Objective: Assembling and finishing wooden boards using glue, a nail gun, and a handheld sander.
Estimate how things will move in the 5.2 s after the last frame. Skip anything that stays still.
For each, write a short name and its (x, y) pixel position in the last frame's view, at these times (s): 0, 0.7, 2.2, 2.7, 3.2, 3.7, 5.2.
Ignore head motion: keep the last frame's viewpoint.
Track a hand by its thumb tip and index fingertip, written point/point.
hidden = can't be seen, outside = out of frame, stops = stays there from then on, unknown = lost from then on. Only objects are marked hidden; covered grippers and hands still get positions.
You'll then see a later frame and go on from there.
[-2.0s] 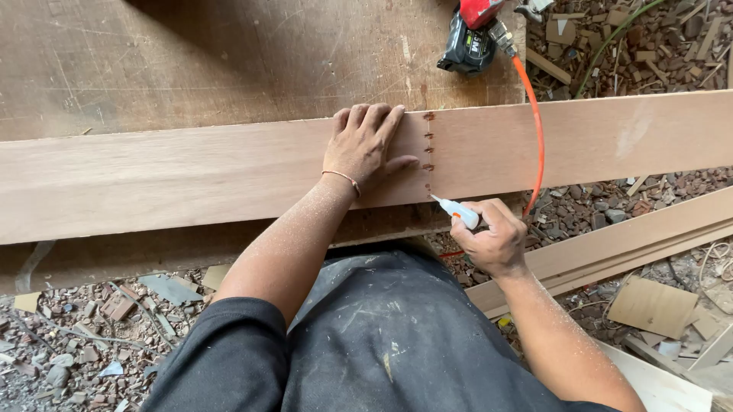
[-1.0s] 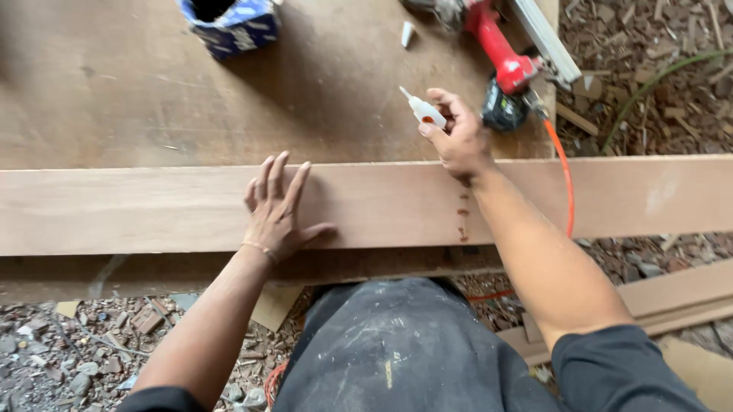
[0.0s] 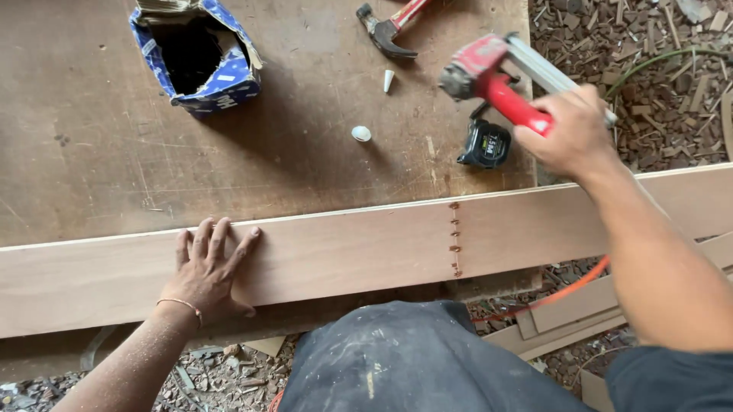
red pneumatic nail gun: (515, 94) (510, 348) hidden hidden hidden hidden hidden
long joined plywood board: (435, 241) (435, 241) (436, 239) (438, 240) (432, 242) (429, 244) (454, 234)
left hand: (252, 319)/(255, 230) (276, 312)/(286, 227) (348, 303)/(354, 241) (353, 306)/(365, 233) (350, 300)/(361, 235) (337, 304)/(363, 237) (352, 259)/(375, 215)
right hand: (520, 133)/(535, 116) (498, 370)/(502, 350) (481, 276)/(468, 233) (482, 275)/(471, 236) (681, 217)/(687, 240) (662, 220)/(652, 223) unknown

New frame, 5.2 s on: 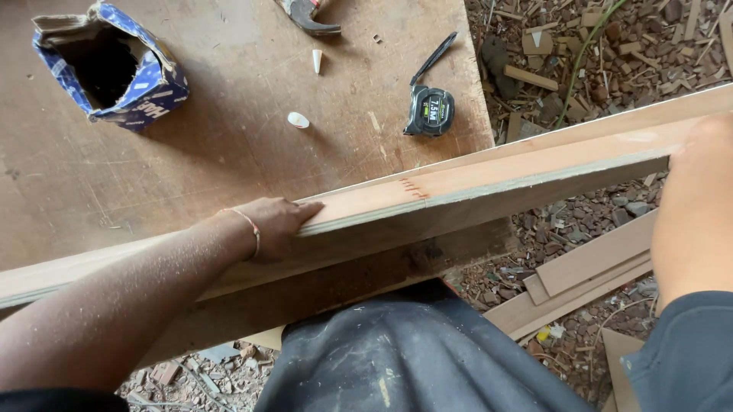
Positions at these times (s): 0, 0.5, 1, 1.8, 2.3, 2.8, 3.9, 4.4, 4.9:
long joined plywood board: (401, 209) (401, 205) (402, 198) (403, 202) (410, 202) (418, 222) (401, 234) (400, 244) (384, 244)
left hand: (298, 250)/(320, 202) (287, 234)/(321, 199) (304, 223)/(325, 197) (315, 229)/(320, 196) (132, 278)/(99, 263) (143, 315)/(102, 307) (173, 277)/(136, 273) (184, 288)/(149, 282) (176, 291)/(134, 273)

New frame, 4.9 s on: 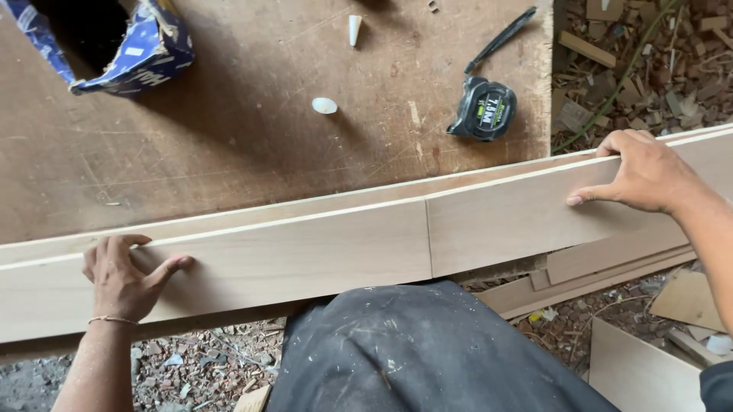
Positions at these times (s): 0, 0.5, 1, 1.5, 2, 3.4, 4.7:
long joined plywood board: (412, 240) (330, 241) (329, 238) (329, 236) (337, 242) (329, 230) (329, 230)
left hand: (188, 266)/(143, 243) (305, 227)/(278, 192) (306, 214)/(295, 189) (311, 215)/(304, 196) (320, 217)/(314, 193) (321, 216)/(315, 192) (318, 211)/(316, 190)
right hand: (574, 203)/(609, 158) (483, 209)/(517, 164) (349, 244)/(348, 188) (337, 224)/(333, 189) (337, 219)/(332, 193) (327, 298)/(327, 286) (374, 374)/(381, 353)

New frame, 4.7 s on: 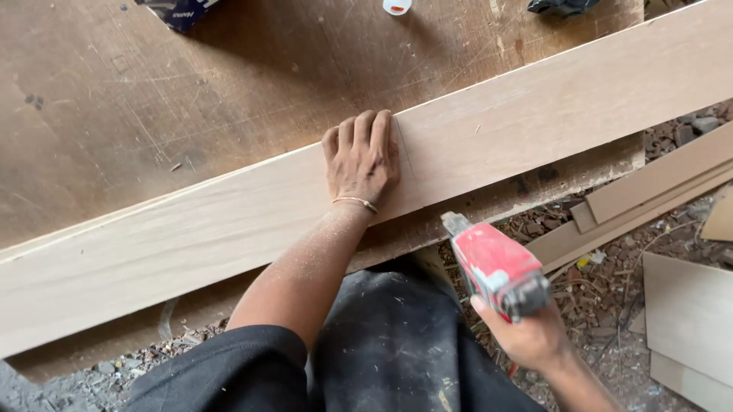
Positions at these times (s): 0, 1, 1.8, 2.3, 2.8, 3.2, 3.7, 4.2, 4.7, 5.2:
red pneumatic nail gun: (495, 270) (470, 253) (463, 236) (456, 217) (453, 195) (462, 190) (457, 164) (475, 153) outside outside
left hand: (390, 136)/(385, 113) (390, 139)/(384, 109) (387, 143)/(385, 109) (386, 144)/(384, 109) (385, 145)/(381, 97) (385, 142)/(379, 94) (387, 146)/(381, 98) (388, 149)/(382, 96) (411, 149)/(392, 107) (391, 143)/(387, 107)
right hand: (480, 307)/(480, 285) (459, 290)/(462, 270) (450, 264)/(450, 239) (445, 248)/(442, 224) (437, 227)/(437, 209) (441, 223)/(446, 209) (435, 200)/(440, 177) (467, 184)/(473, 185) outside outside

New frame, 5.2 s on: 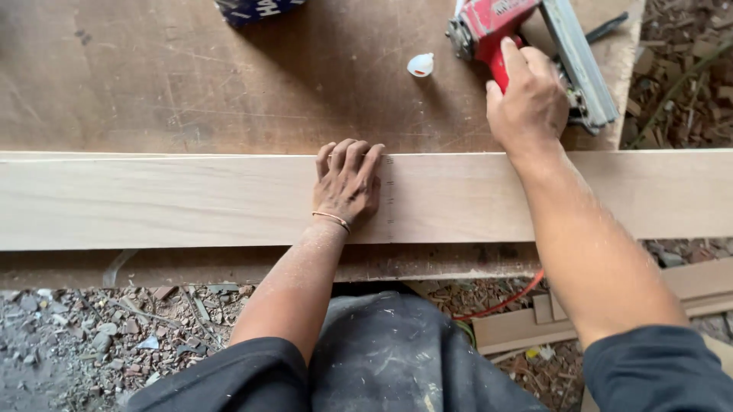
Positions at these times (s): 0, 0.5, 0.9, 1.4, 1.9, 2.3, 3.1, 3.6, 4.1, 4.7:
small white glue bottle: (420, 65) (433, 79) (412, 184) (411, 189) (414, 207) (410, 209) (412, 229) (414, 249) (416, 258) (418, 261)
red pneumatic nail gun: (518, 46) (493, 104) stops
right hand: (487, 89)/(505, 41) (417, 93)/(428, 84) (404, 188)/(414, 175) (401, 191)/(413, 184) (406, 211)/(422, 209) (400, 213)/(413, 207) (401, 232)/(412, 223) (405, 251)/(416, 248) (405, 259)/(417, 255) (407, 265)/(416, 259)

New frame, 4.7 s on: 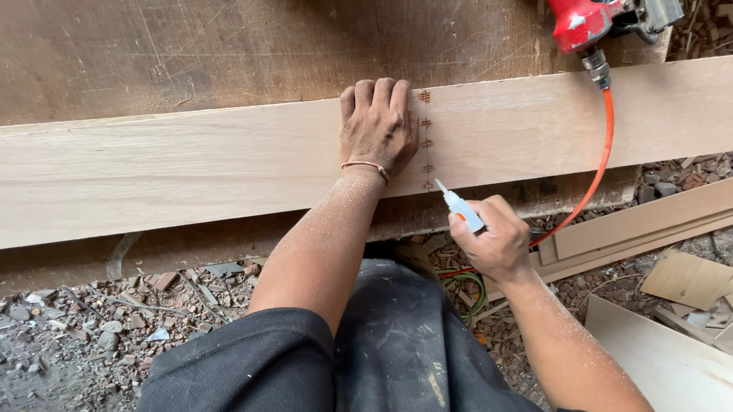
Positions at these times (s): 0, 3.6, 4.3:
small white glue bottle: (463, 211) hidden (461, 18)
orange handheld disc sander: hidden (498, 364) (524, 350)
left hand: (405, 112)/(400, 84) (425, 141)/(422, 144) (379, 224)/(380, 190)
right hand: (452, 216)/(460, 208) (489, 367)/(485, 354) (532, 371)/(528, 324)

